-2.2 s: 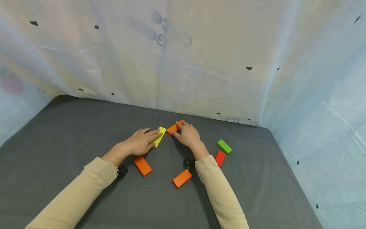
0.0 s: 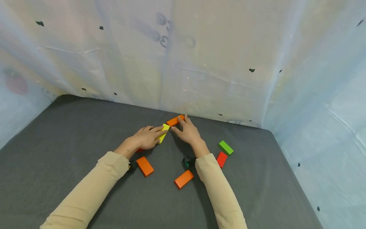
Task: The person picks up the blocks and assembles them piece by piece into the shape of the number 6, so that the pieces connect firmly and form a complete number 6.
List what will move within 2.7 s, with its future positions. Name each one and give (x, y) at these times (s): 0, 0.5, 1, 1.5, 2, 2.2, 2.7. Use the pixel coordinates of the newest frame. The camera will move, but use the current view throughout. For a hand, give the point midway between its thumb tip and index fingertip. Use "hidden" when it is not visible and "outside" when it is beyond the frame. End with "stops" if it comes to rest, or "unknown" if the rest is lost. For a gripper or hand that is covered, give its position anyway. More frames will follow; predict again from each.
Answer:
right hand: (173, 122) (178, 128) (185, 136) (192, 145) (198, 153) (200, 157) (202, 159)

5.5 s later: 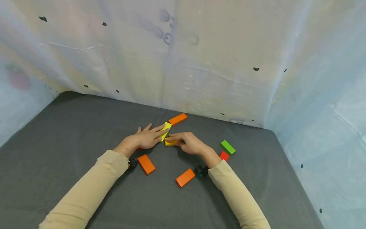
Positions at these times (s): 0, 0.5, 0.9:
right hand: (168, 142) (171, 147) (177, 158)

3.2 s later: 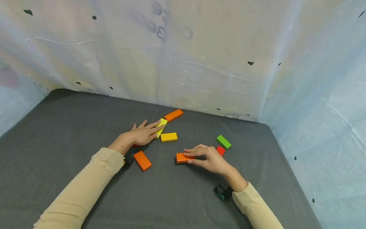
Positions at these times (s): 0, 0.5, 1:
orange block: (185, 158) (188, 148) (188, 144)
right hand: (184, 159) (187, 150) (186, 146)

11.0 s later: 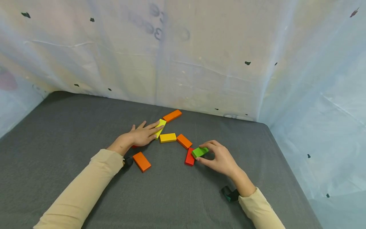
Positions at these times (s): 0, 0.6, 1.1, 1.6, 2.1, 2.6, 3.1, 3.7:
green block: (200, 152) (191, 156) (183, 160) (175, 165) stops
right hand: (195, 154) (185, 160) (178, 163) (170, 168) (174, 168) (177, 168) (179, 164) (186, 160)

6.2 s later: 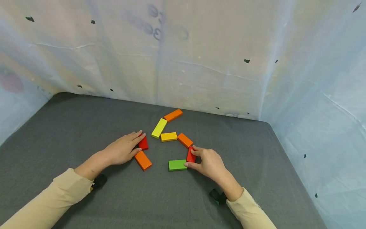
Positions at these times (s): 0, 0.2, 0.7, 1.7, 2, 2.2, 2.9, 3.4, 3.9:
red block: (143, 142) (144, 144) (151, 147) (156, 146) stops
orange block: (143, 160) (144, 162) (149, 167) (151, 168) (151, 168) (151, 168) (155, 167) (157, 167) (158, 166)
left hand: (140, 144) (142, 145) (149, 148) (154, 147) (150, 155) (147, 162) (152, 169) (155, 169) (152, 175)

